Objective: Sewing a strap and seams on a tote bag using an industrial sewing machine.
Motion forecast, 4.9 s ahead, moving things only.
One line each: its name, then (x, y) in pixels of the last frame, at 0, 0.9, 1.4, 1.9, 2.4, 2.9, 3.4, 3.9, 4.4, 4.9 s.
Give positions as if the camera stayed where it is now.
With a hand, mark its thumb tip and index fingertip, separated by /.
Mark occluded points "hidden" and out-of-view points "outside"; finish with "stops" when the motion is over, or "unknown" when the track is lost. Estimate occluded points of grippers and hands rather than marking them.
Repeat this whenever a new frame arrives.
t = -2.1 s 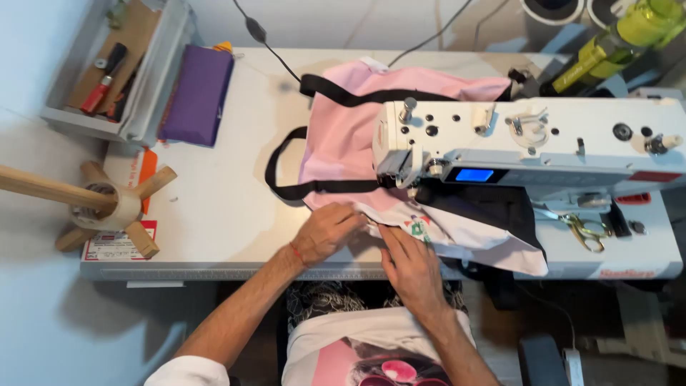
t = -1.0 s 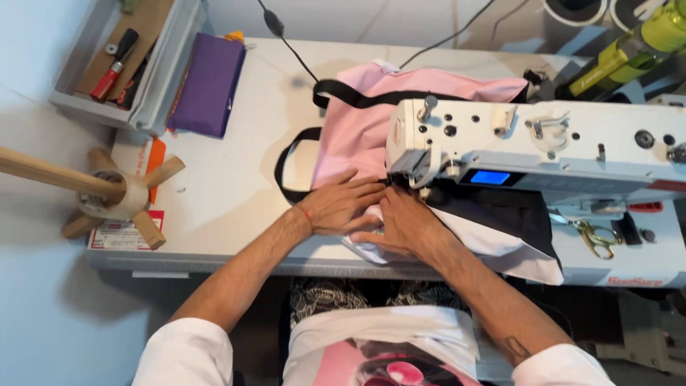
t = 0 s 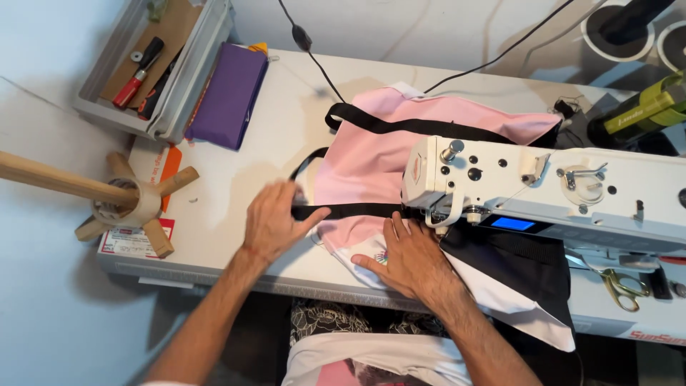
left hand: (327, 214)/(298, 197) (334, 202)/(306, 181) (389, 234)/(395, 216) (387, 245)/(392, 217) (388, 250)/(396, 217) (388, 245)/(395, 210) (385, 251)/(393, 215) (384, 249)/(396, 217) (384, 243)/(396, 212) (382, 243)/(397, 210)
right hand: (356, 260)/(393, 220) (359, 264)/(399, 219) (354, 267)/(395, 218) (365, 257)/(408, 214) (356, 266)/(408, 225) (360, 261)/(400, 222) (419, 348)/(413, 342) (472, 271)/(460, 253) (480, 240)/(466, 226) (464, 259)/(454, 247)

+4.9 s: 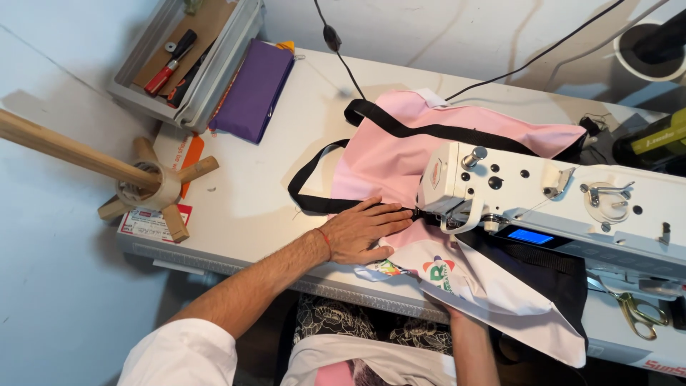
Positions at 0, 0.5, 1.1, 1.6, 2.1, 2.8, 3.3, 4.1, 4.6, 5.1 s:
right hand: (472, 275)/(462, 262) (475, 273)/(464, 260) (500, 282)/(485, 262) (438, 383)/(439, 341) (369, 274)/(407, 232) (366, 280)/(411, 228) (366, 276)/(412, 227) (377, 290)/(408, 236) (379, 272)/(429, 233) (383, 273)/(423, 230)

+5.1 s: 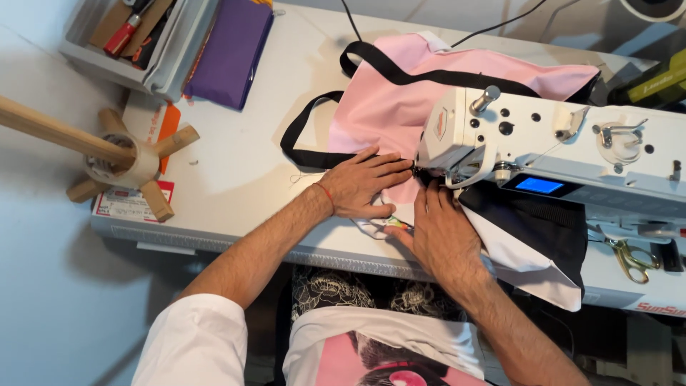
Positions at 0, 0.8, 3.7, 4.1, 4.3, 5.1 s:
right hand: (388, 235)/(429, 189) (379, 226)/(417, 185) (544, 351)/(501, 303) (459, 254)/(431, 226) (434, 220)/(422, 191) (433, 207)/(428, 175)

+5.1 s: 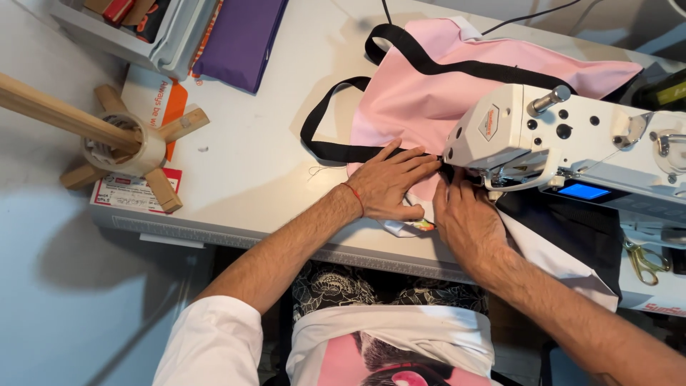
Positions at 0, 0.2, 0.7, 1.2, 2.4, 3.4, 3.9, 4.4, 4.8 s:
left hand: (420, 212)/(435, 163) (422, 210)/(436, 164) (421, 213)/(435, 165) (430, 211)/(434, 172) (425, 184)/(436, 159) (429, 181)/(432, 166) (433, 174)/(431, 166) (430, 173)/(424, 172) (430, 182)/(427, 176)
right hand: (454, 213)/(451, 179) (456, 215)/(454, 185) (456, 219)/(463, 206) (446, 242)/(444, 205) (446, 209)/(450, 175) (427, 202)/(443, 183) (433, 205)/(441, 184) (431, 213)/(437, 190) (428, 214)/(442, 185)

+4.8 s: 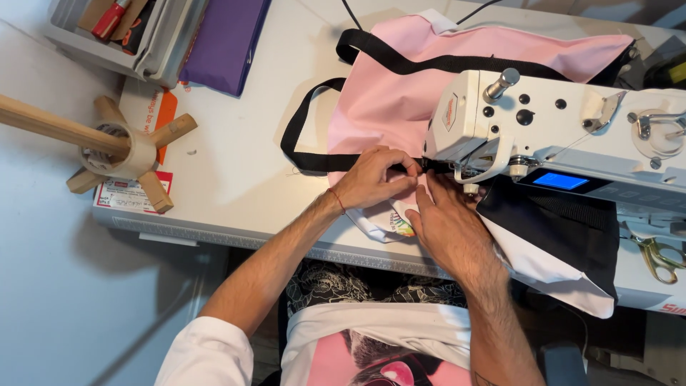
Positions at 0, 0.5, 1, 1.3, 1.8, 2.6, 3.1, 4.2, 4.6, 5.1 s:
left hand: (411, 183)/(408, 177) (408, 190)/(404, 185) (413, 159)/(406, 156) (405, 149)/(406, 142) (406, 188)/(409, 167) (402, 177)/(404, 166) (406, 183)/(413, 169) (408, 178)/(418, 166) (407, 180)/(419, 168) (412, 175)/(410, 165)
right hand: (408, 216)/(423, 186) (407, 215)/(422, 184) (403, 212)/(420, 190) (403, 213)/(420, 194) (398, 218)/(417, 199) (377, 222)/(421, 193) (382, 226)/(418, 195) (379, 220)/(416, 194) stops

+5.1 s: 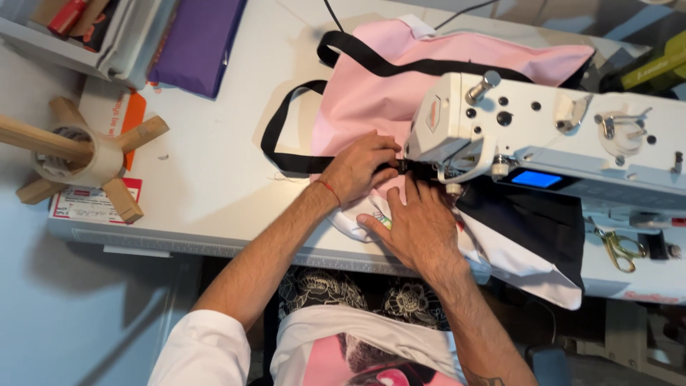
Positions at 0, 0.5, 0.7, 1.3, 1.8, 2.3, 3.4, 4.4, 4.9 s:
right hand: (362, 217)/(398, 192) (362, 217)/(397, 193) (362, 216)/(397, 191) (370, 228)/(403, 193) (367, 224)/(407, 186) (365, 223)/(406, 190) unknown

